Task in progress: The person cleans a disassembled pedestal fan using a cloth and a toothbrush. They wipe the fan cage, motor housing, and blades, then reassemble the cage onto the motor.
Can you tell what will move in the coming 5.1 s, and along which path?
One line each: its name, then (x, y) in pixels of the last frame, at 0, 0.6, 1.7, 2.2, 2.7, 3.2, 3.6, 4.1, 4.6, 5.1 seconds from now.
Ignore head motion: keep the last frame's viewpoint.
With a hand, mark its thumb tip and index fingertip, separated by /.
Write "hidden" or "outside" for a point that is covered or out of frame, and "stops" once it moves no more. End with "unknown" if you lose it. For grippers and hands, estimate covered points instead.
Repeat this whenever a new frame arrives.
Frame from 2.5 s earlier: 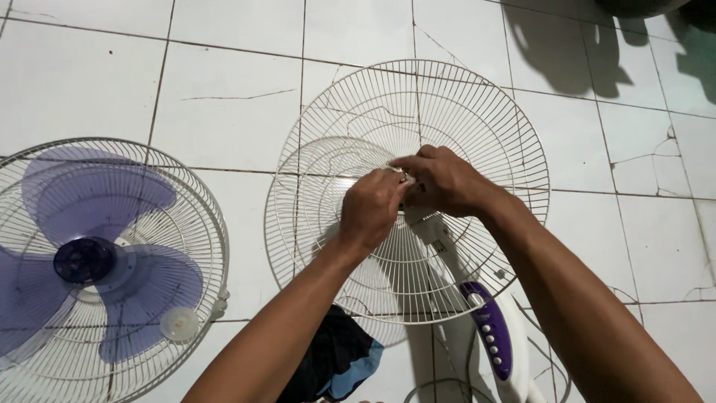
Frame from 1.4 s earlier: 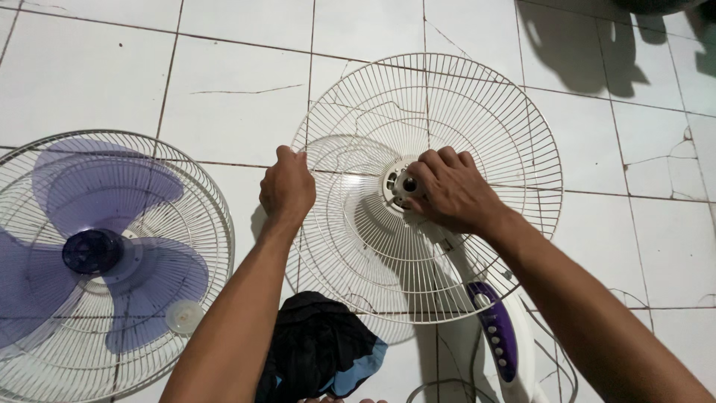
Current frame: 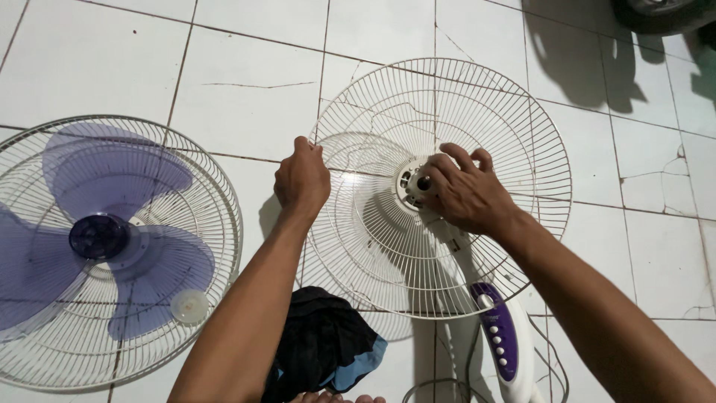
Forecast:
left hand: (318, 148)/(310, 154) (318, 145)/(310, 154) (317, 148)/(308, 155) (321, 156)/(306, 153) (316, 157)/(302, 138) (319, 167)/(298, 148) (419, 202)/(400, 169) (431, 195)/(421, 170) (425, 182)/(417, 167) (419, 189)/(410, 171)
right hand: (422, 201)/(429, 175) (414, 192)/(434, 177) (424, 198)/(422, 173) (426, 204)/(431, 165) (427, 200)/(433, 175) (427, 199)/(433, 172) (431, 199)/(436, 173) (454, 199)/(446, 168) (457, 183)/(460, 166) (425, 258)/(447, 201)

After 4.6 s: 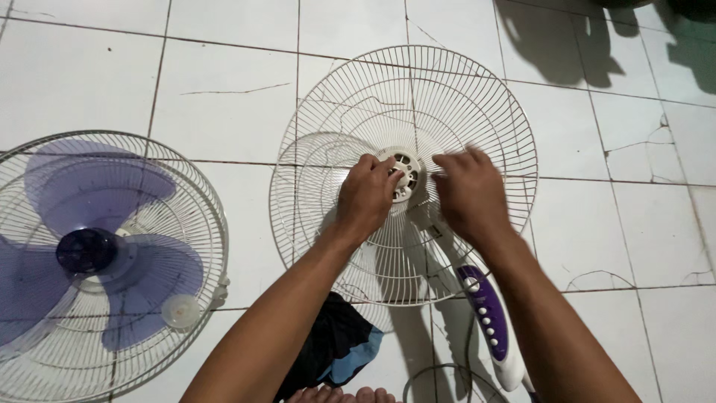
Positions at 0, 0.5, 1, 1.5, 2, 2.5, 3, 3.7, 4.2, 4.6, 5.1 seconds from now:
black and blue cloth: (336, 347) (336, 347) (336, 347) (308, 375) (368, 155) (356, 249) (357, 182) (348, 196) (347, 199) (348, 190) (351, 195)
left hand: (401, 174)/(392, 161) (395, 181)/(386, 165) (389, 191)/(384, 173) (339, 180)/(340, 173) (364, 176)/(359, 178) (342, 173)/(348, 178) (401, 199)/(387, 160) (361, 201)/(364, 183) (393, 206)/(394, 175) (344, 163)/(330, 155) (405, 183)/(386, 167)
right hand: (429, 172)/(431, 155) (407, 247)/(423, 191) (355, 306)/(354, 297) (359, 328)/(343, 313) (387, 204)/(380, 162) (349, 274)/(358, 253) (411, 202)/(413, 164) (405, 205)/(406, 195) (413, 211)/(414, 189) (425, 210)/(424, 189) (431, 211)/(435, 195)

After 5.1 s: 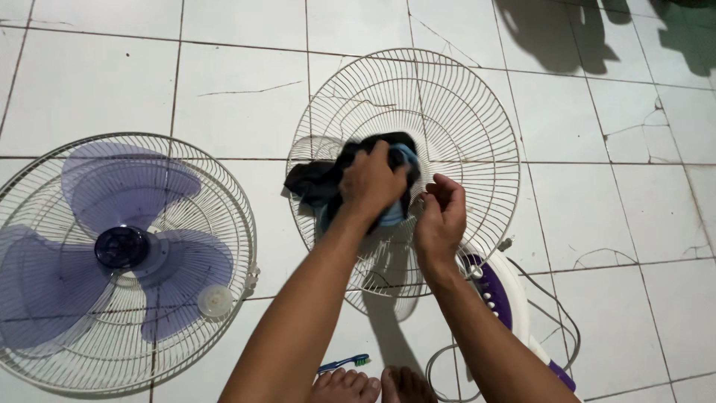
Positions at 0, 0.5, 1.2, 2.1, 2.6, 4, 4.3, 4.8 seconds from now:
black and blue cloth: (352, 179) (355, 180) (354, 182) (355, 169) (355, 148) (348, 204) (384, 217) (326, 181)
left hand: (404, 168)/(385, 154) (395, 194)/(402, 155) (393, 182)/(395, 161) (383, 152)/(361, 133) (401, 153)/(373, 128) (377, 221)/(364, 207) (364, 201)/(379, 193) (335, 169)/(309, 166)
right hand: (430, 193)/(433, 177) (429, 191)/(432, 175) (420, 197)/(425, 180) (422, 199)/(427, 182) (425, 197)/(433, 178) (424, 174)/(427, 142) (422, 171)/(428, 147) (408, 193)/(411, 167)

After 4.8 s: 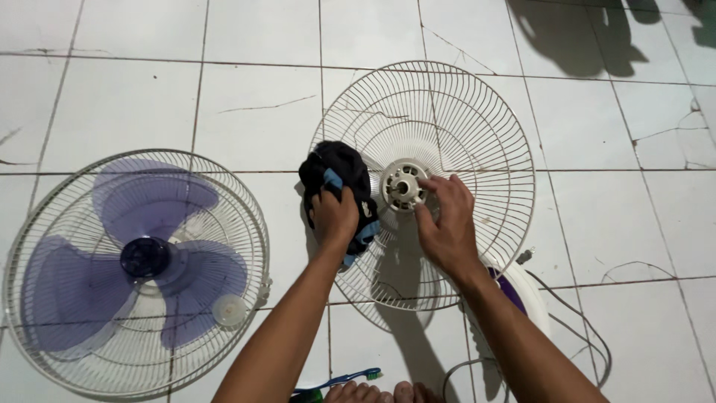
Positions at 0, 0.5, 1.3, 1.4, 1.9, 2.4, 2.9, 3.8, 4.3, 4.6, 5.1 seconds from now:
black and blue cloth: (339, 196) (374, 128) (411, 207) (406, 213) (368, 214) (351, 217) (340, 158) (361, 262) (380, 268) stops
left hand: (347, 185)/(323, 182) (434, 114)/(411, 103) (395, 275)/(405, 245) (383, 273)/(376, 235) (354, 220)/(338, 175) (368, 215)/(356, 194) (365, 166)/(346, 142) (382, 282)/(378, 255) (381, 275)/(379, 251) stops
right hand: (418, 209)/(421, 183) (380, 281)/(376, 248) (377, 326)/(372, 320) (381, 306)/(379, 303) (401, 248)/(413, 220) (410, 241)/(415, 212) (407, 243)/(412, 213) (403, 215)/(412, 181) (416, 205)/(404, 182) stops

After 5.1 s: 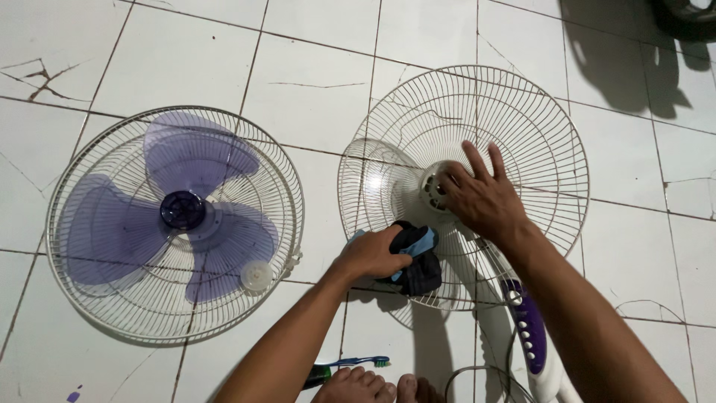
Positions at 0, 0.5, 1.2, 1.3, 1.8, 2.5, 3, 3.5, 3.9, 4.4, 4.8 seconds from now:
black and blue cloth: (411, 257) (356, 262) (340, 265) (340, 265) (340, 265) (340, 275) (517, 235) (433, 205) (438, 216) (440, 253) (440, 241)
translucent purple fan blade: (182, 210) (182, 210) (182, 210) (183, 207) (187, 205) (248, 105) (308, 119) (381, 168) (374, 150) (409, 168) (404, 174)
left hand: (405, 263)/(403, 239) (339, 215)/(363, 222) (239, 196)/(216, 176) (224, 202)/(185, 164) (212, 209)/(191, 180) (240, 107)/(222, 66) (261, 115)/(297, 88) (345, 170)/(380, 148) (331, 164)/(375, 145) (385, 168)/(400, 135) (376, 158)/(391, 137)
right hand: (445, 203)/(441, 178) (362, 260)/(368, 225) (301, 229)/(297, 220) (286, 232)/(283, 214) (271, 241)/(283, 233) (343, 261)/(331, 239) (553, 218)/(557, 195) (414, 206)/(431, 151) (413, 236)/(435, 203) (399, 226)/(431, 159) (421, 221)/(431, 174)

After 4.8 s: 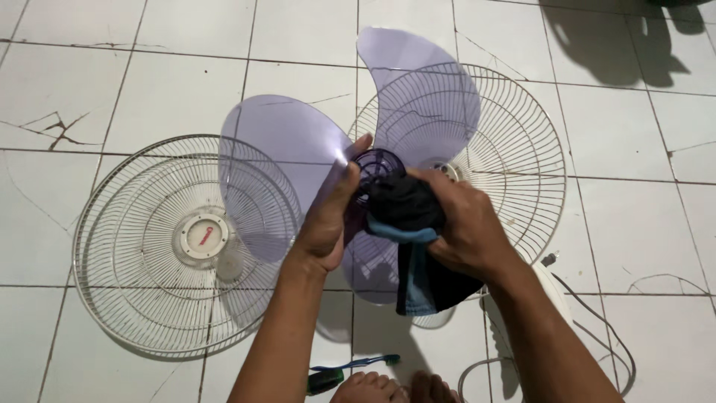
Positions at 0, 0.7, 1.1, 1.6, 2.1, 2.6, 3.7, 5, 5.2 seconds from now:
black and blue cloth: (416, 235) (417, 182) (410, 191) (433, 174) (411, 165) (404, 178) (435, 187) (392, 239) (374, 262)
translucent purple fan blade: (376, 177) (399, 182) (385, 192) (383, 225) (353, 199) (354, 201) (359, 132) (357, 156) (335, 155)
left hand: (356, 167)/(373, 145) (376, 198)/(397, 159) (357, 178)/(392, 157) (369, 202)/(394, 194) (321, 172)/(355, 165) (324, 171)/(357, 168) (272, 153)/(298, 155) (333, 187)/(335, 123) (317, 185)/(314, 129)
right hand: (413, 221)/(415, 175) (408, 161)/(432, 135) (409, 180)/(440, 143) (410, 144)/(450, 86) (410, 185)/(407, 116) (405, 197)/(382, 145) (416, 210)/(447, 164) (397, 225)/(406, 187) (358, 301)/(346, 223)

